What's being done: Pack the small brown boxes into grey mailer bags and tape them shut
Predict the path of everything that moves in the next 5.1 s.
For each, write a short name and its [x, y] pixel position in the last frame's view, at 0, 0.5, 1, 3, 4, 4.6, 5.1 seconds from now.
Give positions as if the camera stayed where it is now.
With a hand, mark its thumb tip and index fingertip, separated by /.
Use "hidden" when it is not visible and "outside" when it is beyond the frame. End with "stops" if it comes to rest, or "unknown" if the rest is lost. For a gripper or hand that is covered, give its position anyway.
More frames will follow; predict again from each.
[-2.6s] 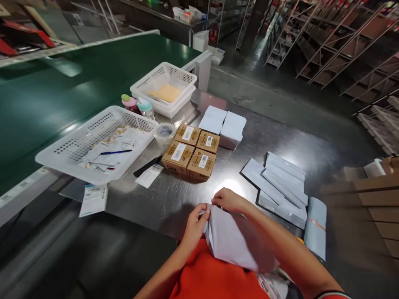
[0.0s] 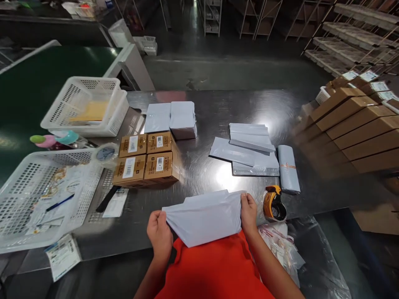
filled grey mailer parcel: [204, 218] [209, 217] [207, 218] [210, 200] [211, 203] [214, 202] [214, 207]
yellow tape dispenser: [274, 204] [274, 204] [274, 204] [274, 204] [267, 200] [231, 183] [235, 204]
left hand: [164, 210]/[164, 218] [191, 209]/[191, 208] [183, 206]/[179, 209] [201, 167]/[197, 170] [224, 193]/[221, 190] [220, 188]/[222, 188] [223, 194]/[224, 192]
right hand: [242, 191]/[240, 199] [226, 196]/[228, 206] [231, 197]/[234, 195] [226, 177]/[220, 180] [268, 204]/[269, 198] [235, 183]/[233, 179] [239, 203]/[235, 195]

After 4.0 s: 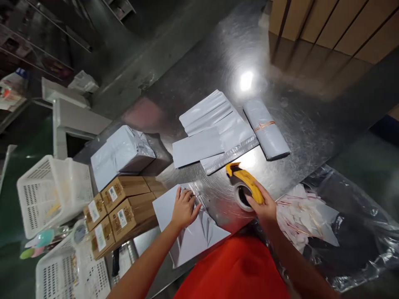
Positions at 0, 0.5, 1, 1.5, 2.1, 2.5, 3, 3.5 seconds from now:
filled grey mailer parcel: [187, 226] [189, 224] [189, 231] [185, 229] [180, 226] [185, 221] [186, 225] [179, 231]
yellow tape dispenser: [246, 188] [201, 189] [215, 210] [218, 206] [231, 237] [221, 204] [209, 206] [203, 203]
left hand: [200, 204]/[198, 201] [191, 202]/[195, 199] [195, 209]/[197, 205] unknown
right hand: [248, 195]/[251, 182] [206, 187]/[205, 180] [219, 206]/[216, 196] [219, 201]/[215, 193] [239, 240]/[236, 223] [229, 203]/[224, 193] [212, 209]/[212, 197] [203, 197]/[201, 190]

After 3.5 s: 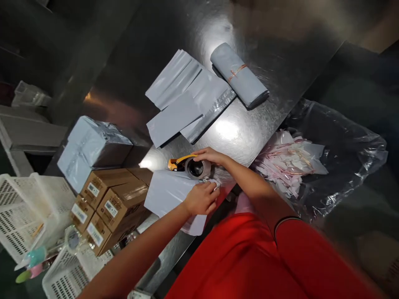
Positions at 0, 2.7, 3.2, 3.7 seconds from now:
filled grey mailer parcel: [175, 198] [147, 231] [167, 220] [167, 222]
yellow tape dispenser: [193, 166] [182, 222] [184, 154] [174, 178]
left hand: [215, 202]/[216, 195] [118, 225]/[131, 216] [132, 211]/[126, 208] [135, 208]/[131, 202]
right hand: [192, 160]/[188, 156] [198, 242]/[173, 215] [191, 152]/[180, 142] [180, 171]/[167, 173]

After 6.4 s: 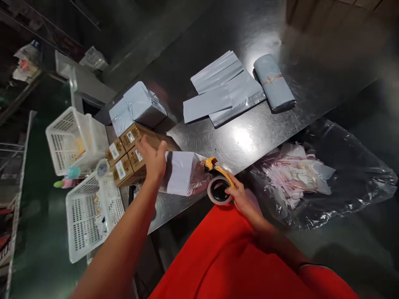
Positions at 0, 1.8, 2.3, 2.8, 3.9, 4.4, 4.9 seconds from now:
filled grey mailer parcel: hidden hidden [205, 168] [178, 99] [162, 92] stops
yellow tape dispenser: [219, 183] [262, 142] stops
right hand: [225, 191]/[221, 173] [255, 150]/[252, 148] [202, 162]/[215, 152] [166, 83]/[182, 76] [210, 105]/[206, 96] [229, 105]/[225, 106] [204, 91]/[214, 93]

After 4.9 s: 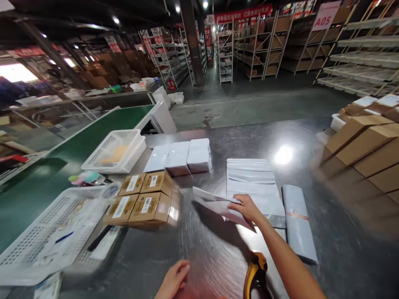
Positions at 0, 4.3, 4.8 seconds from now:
pair of small brown boxes: [137, 208] [151, 244] [142, 244]
narrow grey mailer bag: [221, 208] [245, 184] [245, 184]
left hand: [192, 266]/[191, 269] [134, 228]/[151, 229] [126, 249]/[144, 233]
right hand: [228, 203]/[235, 208] [175, 229]/[176, 219] [144, 256]/[165, 238]

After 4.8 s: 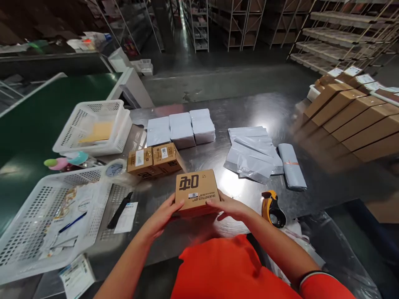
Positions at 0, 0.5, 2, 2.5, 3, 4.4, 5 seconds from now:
pair of small brown boxes: [196, 193] [209, 187] [201, 184] [199, 188] stops
large grey mailer bag: [249, 164] [249, 164] [249, 164] [249, 164] [248, 162] [213, 85] [189, 118]
left hand: [187, 196]/[187, 189] [190, 207]/[184, 182] unknown
right hand: [206, 198]/[206, 189] [231, 197]/[225, 181] [216, 184]/[217, 177] [217, 182]/[209, 186] [247, 170]/[246, 166] [236, 141]/[231, 140] [222, 113]/[217, 113]

